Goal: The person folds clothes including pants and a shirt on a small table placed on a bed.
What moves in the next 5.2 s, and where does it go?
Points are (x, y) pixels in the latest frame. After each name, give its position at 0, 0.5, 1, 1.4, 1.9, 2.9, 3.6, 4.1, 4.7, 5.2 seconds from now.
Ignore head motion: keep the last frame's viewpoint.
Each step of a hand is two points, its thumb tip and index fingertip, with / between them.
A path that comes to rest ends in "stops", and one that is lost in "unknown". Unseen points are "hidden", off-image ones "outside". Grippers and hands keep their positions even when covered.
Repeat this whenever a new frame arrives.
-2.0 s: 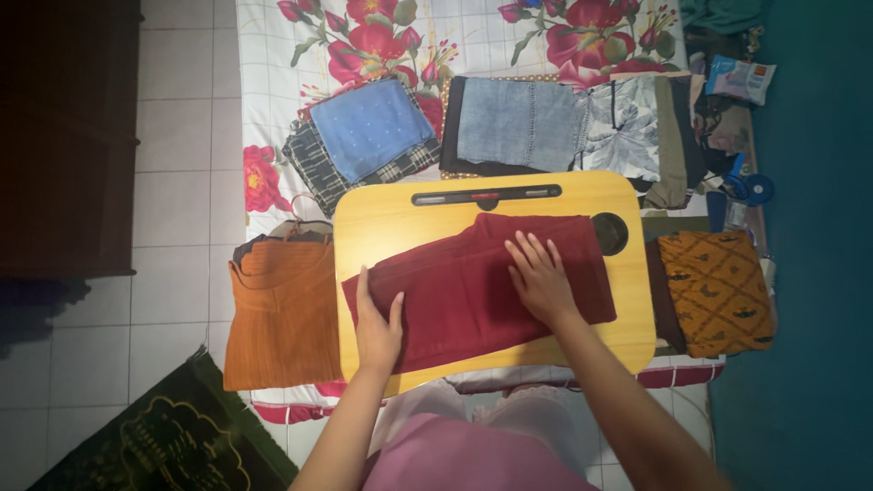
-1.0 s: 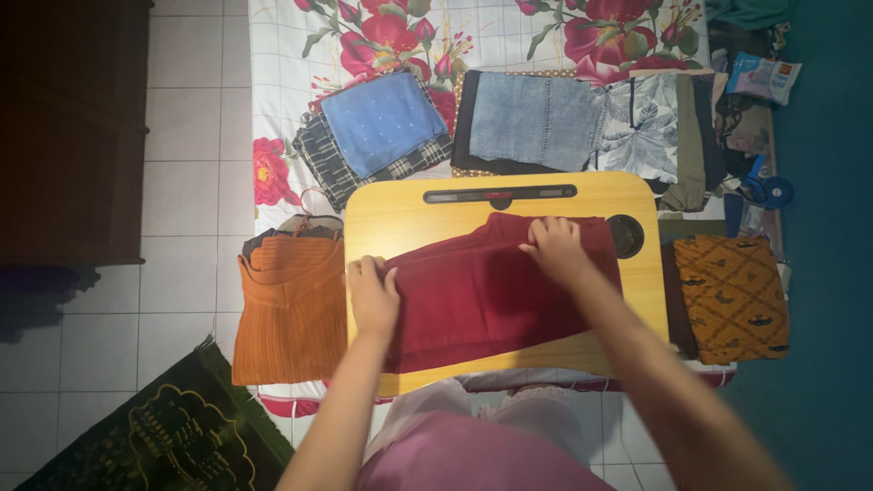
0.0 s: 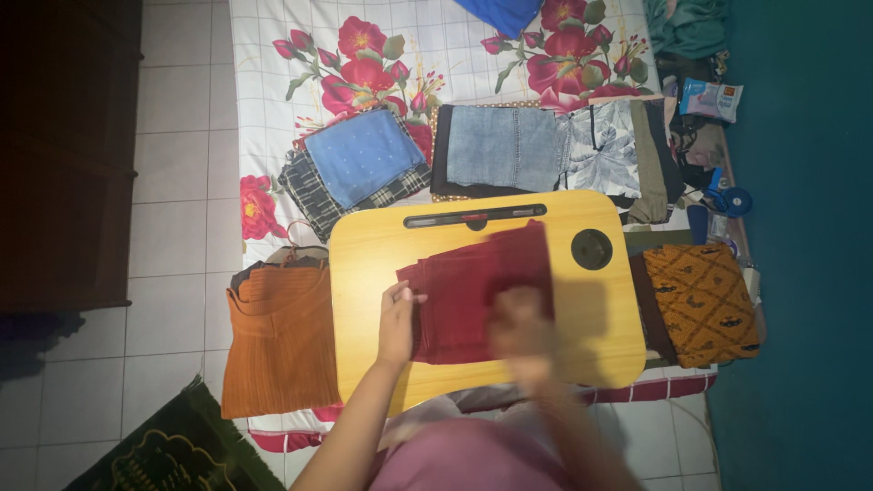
maroon pants: (477, 295) (450, 306) (454, 310) (594, 323) (715, 337) (685, 314) (650, 238) (635, 241) (630, 240) (646, 253)
folded orange patterned and dark brown clothes: (698, 304) (698, 304) (698, 304) (698, 304) (698, 304) (698, 304) (684, 304) (678, 300) (681, 288) (733, 297)
left hand: (417, 296)/(427, 302) (414, 296)/(399, 289) (429, 312)/(422, 304) (568, 384)/(588, 356) (667, 305)/(626, 301) (682, 307)/(663, 294) (658, 244)/(631, 227) (640, 256)/(616, 241) (638, 263)/(614, 247) (651, 273)/(628, 249)
right hand: (489, 312)/(499, 307) (466, 298)/(473, 274) (500, 314)/(495, 284) (664, 320)/(623, 289) (725, 357)/(709, 339) (680, 358)/(666, 358) (669, 331)/(642, 337) (670, 333)/(667, 361) (617, 303)/(653, 279) (729, 305)/(725, 286)

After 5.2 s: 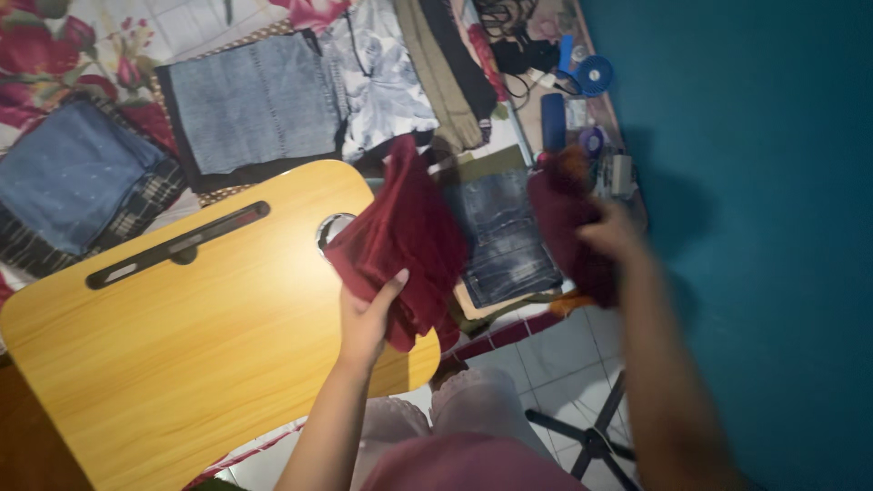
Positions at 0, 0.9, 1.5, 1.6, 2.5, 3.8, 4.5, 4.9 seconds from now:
maroon pants: (400, 245) (461, 241) hidden hidden hidden hidden outside outside
blue dotted jeans: (71, 175) (71, 175) (71, 175) (71, 175) (123, 178) (241, 307) (195, 352) (194, 328)
folded orange patterned and dark brown clothes: (573, 229) (533, 250) (526, 268) stops
left hand: (404, 277)/(381, 244) (464, 264)/(449, 258) (345, 270)/(344, 257) (231, 284)/(227, 270) (122, 359)/(78, 332) (180, 367)/(166, 360) (157, 403)/(186, 388) outside
right hand: (580, 232)/(577, 207) (491, 275)/(501, 240) (411, 262)/(425, 236) (341, 256)/(353, 233) (149, 256)/(132, 247) (295, 321)/(321, 280) (322, 318)/(341, 271) (327, 299)/(329, 277)

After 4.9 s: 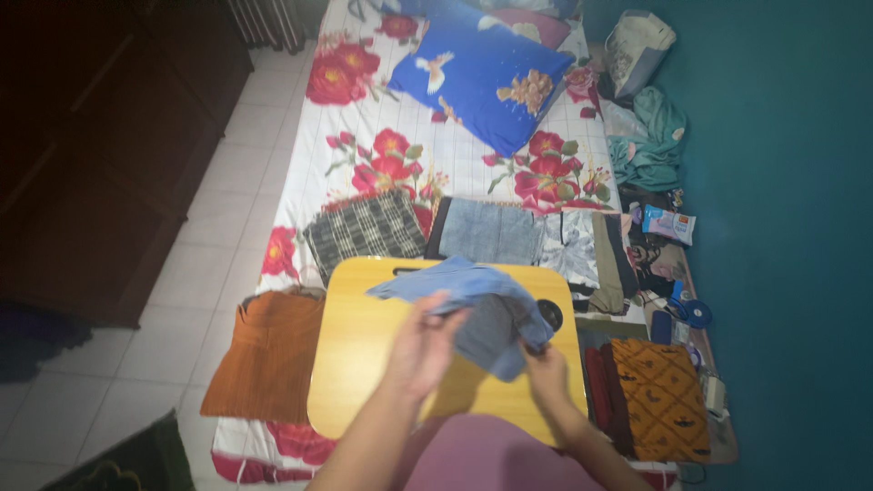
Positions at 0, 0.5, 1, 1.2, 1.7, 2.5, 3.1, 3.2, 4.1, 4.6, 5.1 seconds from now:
blue dotted jeans: (480, 308) (477, 321) (468, 331) (480, 336) (471, 337) (468, 335) (439, 326) (436, 332) (393, 333) (413, 332) (445, 363)
left hand: (436, 296)/(441, 300) (330, 295)/(348, 301) (388, 369)/(396, 349) (390, 365)/(392, 353) (398, 373)/(392, 365) (366, 258)/(360, 253) (407, 402)/(404, 363) (385, 401)/(389, 364) (463, 398)/(460, 358) (458, 389)/(461, 359) (498, 438)/(502, 398)
right hand: (520, 346)/(522, 335) (551, 296)/(569, 270) (558, 385)/(552, 368) (616, 364)/(610, 350) (507, 410)/(516, 372) (619, 259)/(639, 237) (533, 382)/(528, 348) (542, 381)/(535, 351) (585, 350)/(582, 360) (674, 362)/(670, 353) (675, 381)/(701, 374)

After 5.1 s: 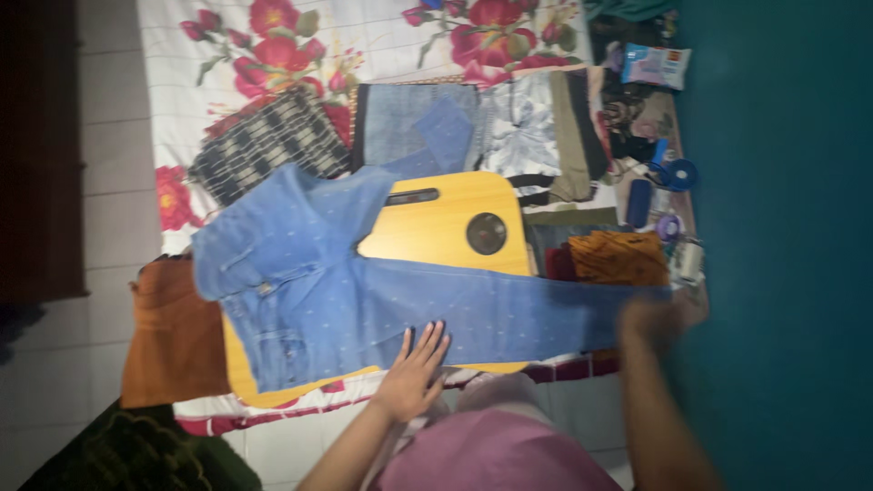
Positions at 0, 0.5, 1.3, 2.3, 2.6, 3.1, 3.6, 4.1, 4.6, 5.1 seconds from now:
blue dotted jeans: (389, 297) (390, 303) (375, 285) (382, 307) (425, 311) (440, 307) (455, 322) (452, 316) (459, 311) (451, 316)
left hand: (437, 378)/(440, 336) (309, 351)/(296, 322) (293, 203)/(273, 189) (254, 346)/(257, 338) (290, 391)/(280, 360) (337, 374)/(348, 325) (325, 380)/(336, 330) (336, 384)/(342, 323) (388, 278)/(391, 256) (386, 254)/(382, 246)
right hand: (636, 282)/(665, 271) (489, 289)/(499, 257) (346, 259)/(347, 224) (531, 234)/(542, 206) (520, 300)/(525, 286) (617, 243)/(607, 226) (667, 325)/(667, 304) (674, 323)/(677, 315) (551, 285)/(570, 268) (505, 287)/(516, 281)

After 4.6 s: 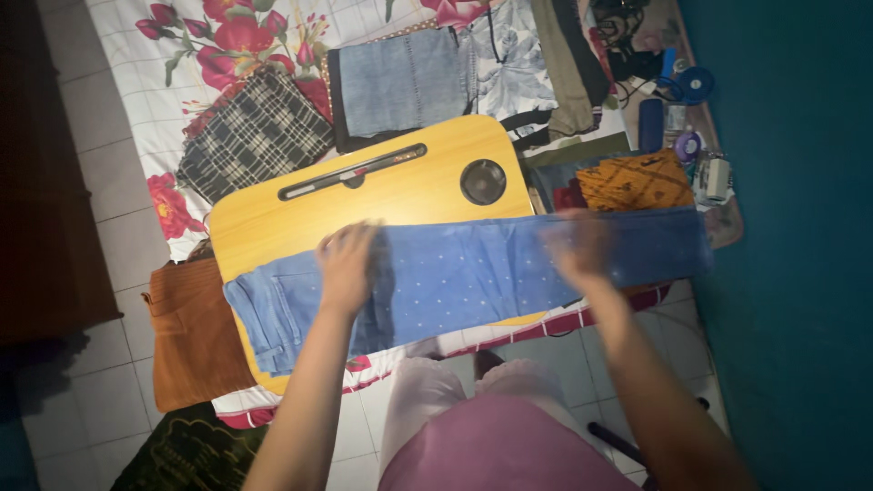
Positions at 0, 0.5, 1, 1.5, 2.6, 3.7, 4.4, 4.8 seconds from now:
blue dotted jeans: (457, 277) (451, 283) (449, 282) (446, 285) (441, 293) (336, 299) stops
left hand: (377, 255)/(375, 233) (373, 230)/(369, 223) (410, 264)/(402, 229) (395, 279)/(392, 244) (403, 302)/(390, 265) (250, 320)/(260, 308) (251, 310)/(219, 309) (296, 328)/(286, 295)
right hand: (550, 234)/(568, 212) (502, 244)/(513, 236) (512, 255)/(530, 226) (643, 268)/(647, 230) (644, 263)/(652, 222) (347, 236)/(363, 222) (361, 214)/(374, 215) (433, 251)/(440, 222)

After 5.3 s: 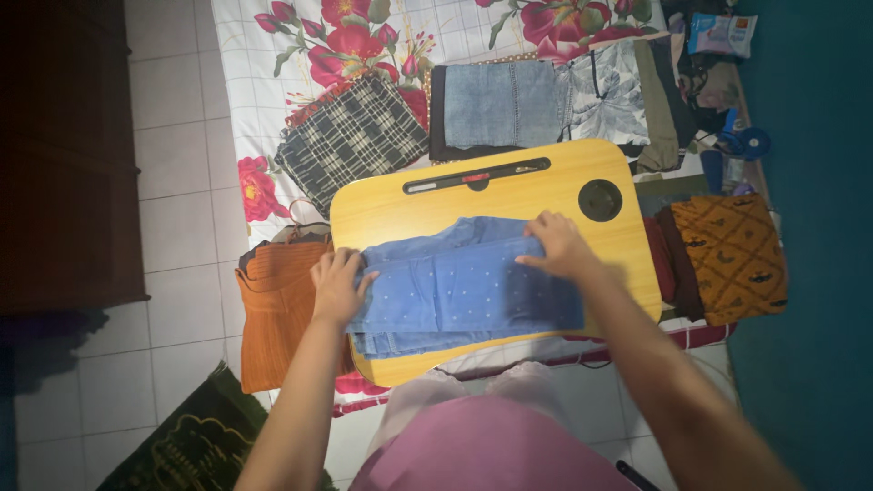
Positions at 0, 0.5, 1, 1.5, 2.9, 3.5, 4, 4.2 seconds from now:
blue dotted jeans: (464, 289) (458, 289) (459, 283) (456, 283) (467, 287) (497, 289) (484, 279) (479, 277)
left hand: (376, 275)/(363, 265) (364, 264)/(358, 270) (368, 279)/(353, 277) (361, 295)/(355, 294) (440, 305)/(434, 268) (409, 312)/(390, 277) (432, 288)/(426, 285) (442, 291)/(424, 294)
right hand: (520, 260)/(528, 235) (542, 248)/(549, 242) (547, 236)/(559, 230) (559, 292)/(560, 256) (516, 265)/(535, 231) (605, 278)/(631, 280) (439, 346)/(442, 320) (495, 290)/(498, 275)

